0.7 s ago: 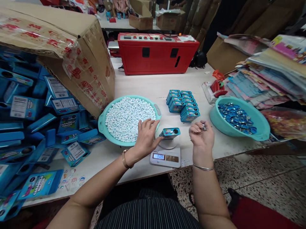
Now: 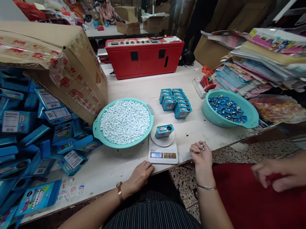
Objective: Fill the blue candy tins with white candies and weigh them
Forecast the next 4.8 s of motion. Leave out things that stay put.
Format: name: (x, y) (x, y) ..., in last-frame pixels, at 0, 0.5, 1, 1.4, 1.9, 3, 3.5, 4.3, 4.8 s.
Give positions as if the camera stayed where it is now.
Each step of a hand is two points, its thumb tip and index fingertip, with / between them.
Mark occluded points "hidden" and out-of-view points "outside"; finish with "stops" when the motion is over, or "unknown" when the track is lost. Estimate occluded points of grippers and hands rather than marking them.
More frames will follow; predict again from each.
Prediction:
handful of white candies: (202, 147) (195, 132) (201, 135) (192, 126) (175, 117) (178, 118) (178, 119) (181, 118) (187, 118)
left hand: (147, 171)/(152, 173) (152, 148)/(158, 145) (162, 120)/(166, 118) (134, 148)/(134, 148) (128, 158)/(127, 156) (131, 159)/(130, 157) stops
right hand: (201, 140)/(202, 144) (194, 124)/(194, 129) (200, 126)/(200, 131) (193, 117)/(193, 121) (178, 105)/(175, 114) (183, 106)/(179, 114) (183, 106)/(179, 114) (185, 106)/(181, 114) (192, 106)/(187, 114)

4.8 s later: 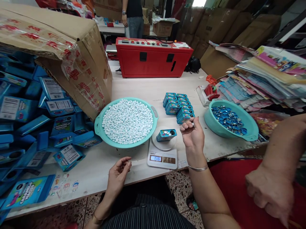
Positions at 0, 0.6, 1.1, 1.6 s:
blue candy tin: (166, 135) (166, 135) (168, 135) (172, 130)
handful of white candies: (193, 125) (195, 154) (191, 168) (192, 164)
left hand: (132, 162)/(130, 159) (156, 157)/(159, 147) (165, 137)/(165, 135) (172, 135)/(173, 131)
right hand: (199, 113)/(192, 121) (196, 145)/(193, 149) (191, 159)/(186, 159) (193, 156)/(189, 157)

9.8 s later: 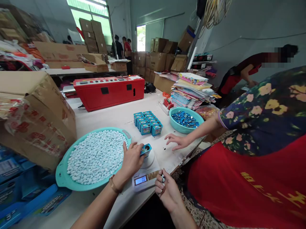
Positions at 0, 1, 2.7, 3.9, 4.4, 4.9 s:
handful of white candies: (163, 178) (149, 139) hidden hidden hidden hidden
left hand: (142, 154)/(144, 147) (138, 157)/(137, 144) (170, 185)/(172, 173) unknown
right hand: (163, 169)/(160, 173) (148, 132)/(148, 133) (195, 204)/(198, 211) (167, 184)/(166, 182) (163, 182)/(163, 181) (197, 161)/(196, 162)

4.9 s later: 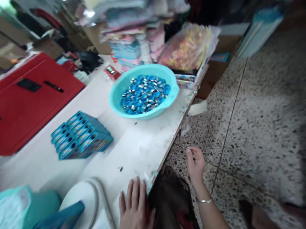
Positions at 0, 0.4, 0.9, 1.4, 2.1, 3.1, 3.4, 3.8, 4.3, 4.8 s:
blue candy tin: (60, 218) (60, 218) (60, 218) (60, 218) outside outside outside outside outside outside
left hand: (146, 202)/(142, 182) outside outside outside outside outside outside outside outside outside
right hand: (186, 150)/(186, 149) (147, 142)/(152, 140) (25, 228)/(24, 223) outside/(9, 224) outside/(26, 225) outside outside outside outside outside

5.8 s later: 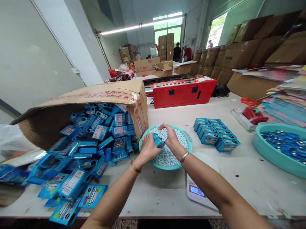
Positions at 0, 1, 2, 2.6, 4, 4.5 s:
right hand: (163, 123)/(162, 127) (163, 143)/(162, 139) (165, 123)/(166, 124) (169, 123)/(168, 123) (166, 121)/(166, 124) (166, 118)/(165, 122)

